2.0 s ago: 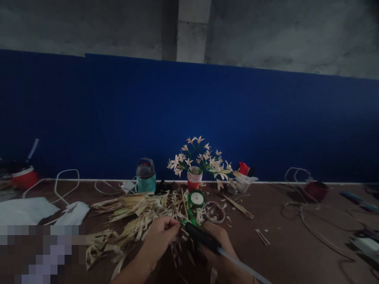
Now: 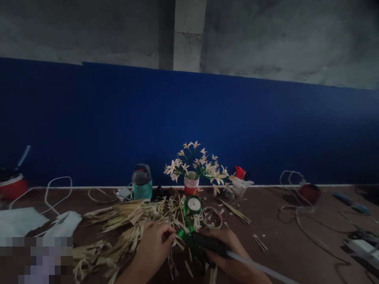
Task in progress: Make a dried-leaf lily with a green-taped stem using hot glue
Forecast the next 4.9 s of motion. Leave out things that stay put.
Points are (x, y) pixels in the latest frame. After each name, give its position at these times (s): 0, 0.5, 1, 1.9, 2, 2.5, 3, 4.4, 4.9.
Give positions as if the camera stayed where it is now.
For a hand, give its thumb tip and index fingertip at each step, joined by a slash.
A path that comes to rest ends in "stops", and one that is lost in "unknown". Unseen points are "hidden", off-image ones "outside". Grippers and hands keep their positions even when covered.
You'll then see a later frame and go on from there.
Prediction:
black hot glue gun: hidden (227, 223) (222, 238) stops
dried-leaf lily with stem: (175, 235) (173, 233) (179, 233) (177, 235) (176, 235) (177, 235) (177, 237) (180, 238) (182, 240)
green ribbon tape: (184, 234) (190, 233) (188, 232) (182, 238) (181, 238) (180, 237) (180, 237) (184, 241) (186, 244)
left hand: (174, 234)/(176, 238) (174, 235)/(176, 240) (178, 233)/(179, 237) (173, 231)/(178, 236) (172, 231)/(178, 236) (174, 234)/(180, 233) (171, 235)/(176, 238) (177, 242)/(182, 241) (175, 246)/(183, 248)

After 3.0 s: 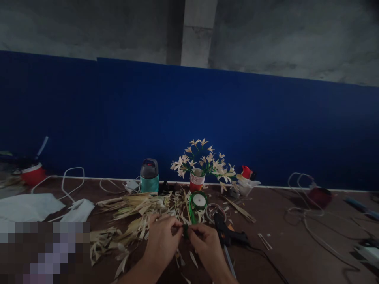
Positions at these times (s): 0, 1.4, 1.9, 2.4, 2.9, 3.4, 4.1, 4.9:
green ribbon tape: (187, 230) (190, 234) (192, 236) (191, 231) (190, 230) (188, 230) (188, 231) (192, 229)
left hand: (178, 227)/(182, 230) (184, 234)/(188, 234) (181, 237)/(189, 240) (182, 233)/(185, 237) (185, 229)/(183, 232) (186, 230)/(187, 229) (187, 233)/(182, 232) (186, 235)/(183, 234)
right hand: (188, 229)/(185, 234) (187, 228)/(189, 236) (189, 230)/(193, 237) (186, 231)/(188, 238) (194, 220)/(195, 231) (191, 234)/(188, 234) (191, 234)/(188, 235) (191, 228)/(187, 224)

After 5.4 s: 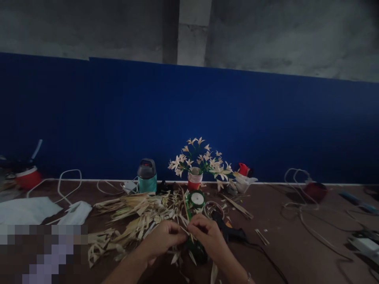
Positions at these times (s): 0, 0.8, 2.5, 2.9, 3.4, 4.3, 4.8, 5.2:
dark-handled scissors: (198, 253) (198, 253) (214, 254) (212, 245) (200, 243) (201, 243) (198, 242) (197, 241)
green ribbon tape: (190, 234) (188, 226) (191, 217) stops
left hand: (189, 237)/(184, 242) (187, 229)/(184, 232) (181, 223)/(179, 225) (181, 224)/(178, 225) (186, 228)/(182, 228) (180, 225)/(178, 223) (184, 230)/(178, 228) (183, 231)/(179, 229)
right hand: (188, 225)/(190, 235) (191, 229)/(191, 234) (213, 268)/(202, 250) (212, 258)/(202, 243) (201, 253)/(192, 235) (204, 258)/(192, 237) stops

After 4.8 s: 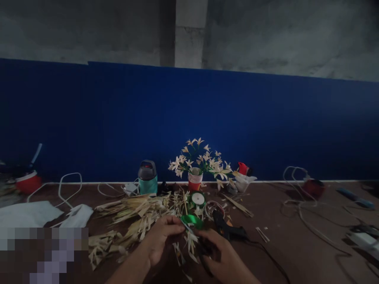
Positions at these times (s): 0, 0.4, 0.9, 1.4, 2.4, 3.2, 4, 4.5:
dried-leaf lily with stem: (189, 237) (191, 239) (191, 239) (191, 238) (192, 239) (193, 240) (193, 242) (195, 244)
right hand: (204, 257)/(193, 237) (207, 258)/(192, 236) (205, 257)/(191, 238) (204, 255)/(192, 238) (206, 255)/(195, 239) (207, 258)/(196, 237) (211, 261)/(198, 239) (208, 259)/(198, 245)

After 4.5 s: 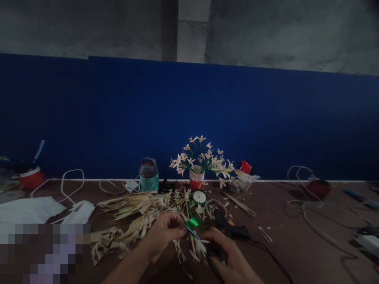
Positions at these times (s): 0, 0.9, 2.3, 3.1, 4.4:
right hand: (209, 259)/(199, 244) (210, 258)/(195, 242) (203, 264)/(195, 251) (204, 260)/(196, 245) (207, 255)/(195, 244)

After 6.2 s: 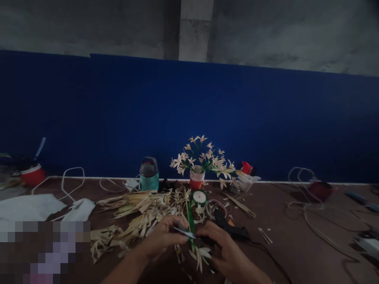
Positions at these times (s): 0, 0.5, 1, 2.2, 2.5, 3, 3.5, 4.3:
dark-handled scissors: (200, 238) (202, 239) (210, 243) (210, 226) (204, 233) (202, 237) (200, 243) (200, 243)
dried-leaf lily with stem: (199, 252) (194, 248) (195, 252) (192, 235) (189, 222) (190, 223) (196, 196) (184, 206)
green ribbon tape: (191, 222) (191, 221) (191, 223) (192, 220) (185, 217) (187, 232) stops
left hand: (189, 241)/(186, 237) (186, 239)/(184, 232) (184, 241)/(182, 237) (182, 226)/(179, 223) (181, 217)/(181, 212) (183, 220)/(183, 218) (180, 209)/(177, 206) (186, 217)/(180, 223)
right hand: (205, 250)/(193, 239) (210, 255)/(197, 244) (208, 254)/(198, 248) (210, 234)/(211, 226) (210, 241)/(205, 232) (187, 224)/(185, 217) (190, 197)/(193, 201) (182, 212)/(184, 215)

